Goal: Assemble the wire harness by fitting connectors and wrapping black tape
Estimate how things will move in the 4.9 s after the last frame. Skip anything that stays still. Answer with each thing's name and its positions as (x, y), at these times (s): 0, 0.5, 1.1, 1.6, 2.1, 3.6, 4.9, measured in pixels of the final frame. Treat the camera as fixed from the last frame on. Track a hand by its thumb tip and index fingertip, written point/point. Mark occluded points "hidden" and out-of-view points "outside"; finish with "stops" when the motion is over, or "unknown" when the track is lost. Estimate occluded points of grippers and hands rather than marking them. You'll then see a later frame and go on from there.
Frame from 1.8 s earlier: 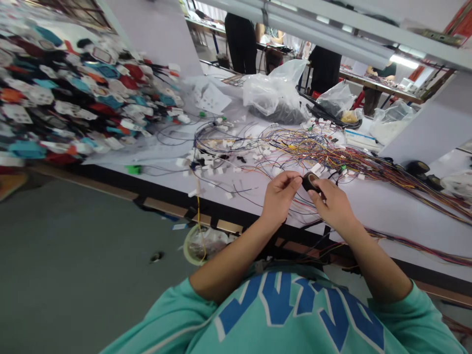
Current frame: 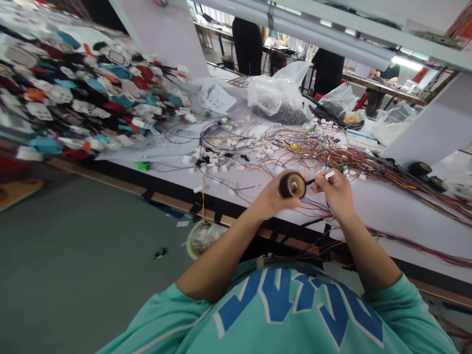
black tape roll: (293, 186) (302, 176) (310, 201) (296, 174) (310, 193) (297, 193) (296, 200)
wire harness with black taped branches: (317, 195) (315, 197) (320, 194) (315, 193) (318, 185) (285, 181) (290, 184)
left hand: (305, 205)/(303, 184) (307, 187)/(303, 193) (314, 220)/(307, 197) (301, 177)/(293, 171) (317, 221)/(309, 195) (285, 172)/(281, 176) (295, 181)/(290, 188)
right hand: (316, 175)/(317, 180) (304, 183)/(307, 187) (313, 179)/(315, 183) (304, 181)/(305, 186) (305, 174)/(311, 178) (294, 210)/(285, 202) (296, 219)/(287, 216)

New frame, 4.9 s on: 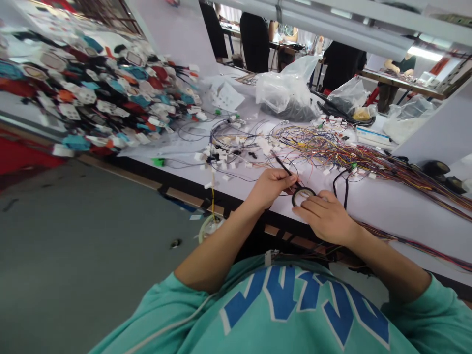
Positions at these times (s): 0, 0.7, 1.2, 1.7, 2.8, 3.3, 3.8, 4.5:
black tape roll: (303, 199) (294, 203) (296, 207) (297, 201) (289, 195) (307, 193) (310, 199) (307, 200)
wire harness with black taped branches: (298, 183) (309, 186) (306, 185) (311, 188) (310, 191) (301, 187) (301, 193) (302, 195)
left hand: (302, 179)/(297, 186) (310, 179)/(305, 187) (307, 186)/(301, 193) (305, 184)/(306, 188) (319, 190)/(307, 194) (306, 185)/(299, 189) (310, 200)/(297, 203) (306, 205)/(300, 201)
right hand: (304, 218)/(294, 215) (306, 189)/(303, 189) (299, 194)/(299, 192) (301, 198)/(304, 191) (294, 222)/(291, 224) (308, 218)/(297, 217) (306, 202)/(300, 196) (308, 203)/(303, 194)

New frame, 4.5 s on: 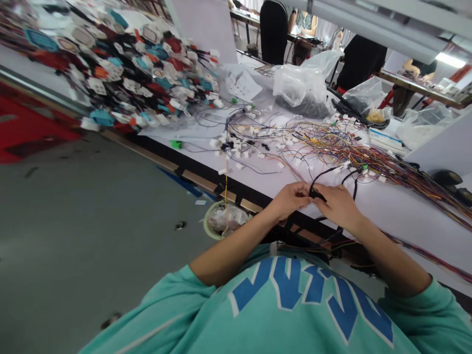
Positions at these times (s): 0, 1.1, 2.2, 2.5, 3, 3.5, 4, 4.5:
black tape roll: (317, 196) hidden (383, 191) (382, 191) (381, 189) (385, 190) stops
wire harness with black taped branches: (311, 191) (310, 186) (307, 189) (308, 188) (311, 188) (305, 190) (299, 197) (298, 196)
left hand: (315, 201)/(309, 196) (310, 194)/(308, 199) (309, 191)/(306, 196) (308, 180)/(300, 193) (306, 174)/(306, 182) (267, 164)/(271, 164) (258, 194)/(252, 196) (259, 198)/(252, 204)
right hand: (316, 199)/(311, 190) (315, 191)/(312, 190) (377, 189)/(374, 182) (377, 190)/(374, 183) (380, 189)/(382, 180) (343, 187)/(335, 184) (293, 187)/(290, 195) (298, 182)/(297, 168)

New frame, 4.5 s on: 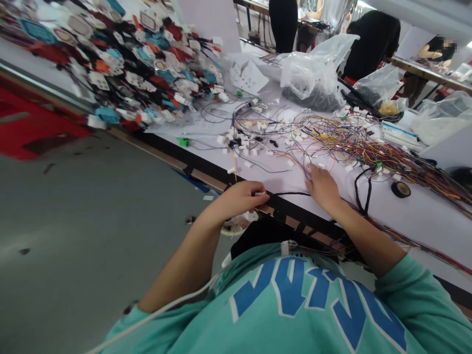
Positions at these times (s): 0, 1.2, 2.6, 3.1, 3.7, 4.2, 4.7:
wire harness with black taped branches: (310, 195) (290, 188) (311, 186) stops
left hand: (271, 198)/(263, 204) (253, 172)/(254, 158) (253, 124)/(253, 128) (249, 110)/(251, 113) (220, 124)/(232, 126) (225, 142)/(222, 140) (222, 130)/(229, 128)
right hand: (308, 180)/(307, 165) (254, 162)/(256, 170) (300, 141)/(300, 148) (300, 144)/(299, 148) (298, 144)/(297, 148) stops

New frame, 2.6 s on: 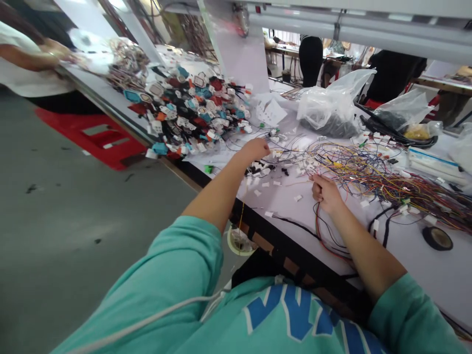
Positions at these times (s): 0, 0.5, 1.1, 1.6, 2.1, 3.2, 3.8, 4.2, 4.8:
wire harness with black taped branches: (319, 222) (319, 221) (318, 217) (316, 219) (316, 220) (316, 220) (318, 220) (313, 224) (309, 231)
small white connector: hidden hidden hidden hidden (243, 158) (241, 159) (261, 178) (271, 195) (267, 204)
left hand: (268, 154)/(269, 157) (267, 141)/(268, 143) (239, 155)/(250, 156) (243, 170)/(241, 167) (240, 161)/(247, 158) (244, 161)/(249, 158) (261, 184)/(259, 175) (278, 198)/(276, 194) (274, 210)/(268, 205)
right hand: (311, 173)/(311, 179) (311, 175)/(310, 179) (308, 176)/(308, 179) (306, 175)/(307, 180) (306, 177)/(308, 180) (305, 176)/(307, 180) (306, 177)/(308, 181) (294, 186)/(295, 188) (284, 202)/(286, 205)

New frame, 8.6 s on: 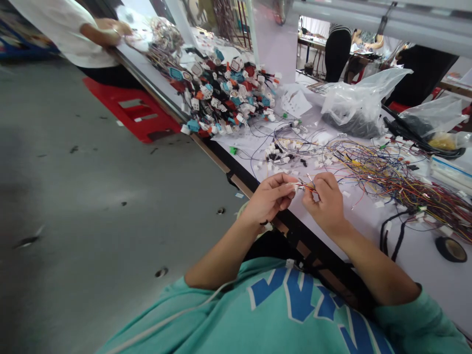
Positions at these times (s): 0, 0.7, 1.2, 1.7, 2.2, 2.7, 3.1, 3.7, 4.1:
left hand: (300, 187)/(294, 186) (299, 189)/(295, 186) (295, 182)/(295, 186) (299, 184)/(297, 189) (299, 185)/(297, 188) (298, 184)/(298, 189) (300, 182)/(297, 194) stops
right hand: (309, 189)/(310, 198) (303, 187)/(308, 196) (301, 187)/(302, 191) (301, 187)/(306, 194) (314, 185)/(317, 192) (312, 188)/(321, 196) (309, 191)/(316, 202) (306, 191)/(310, 200) (306, 191)/(309, 201)

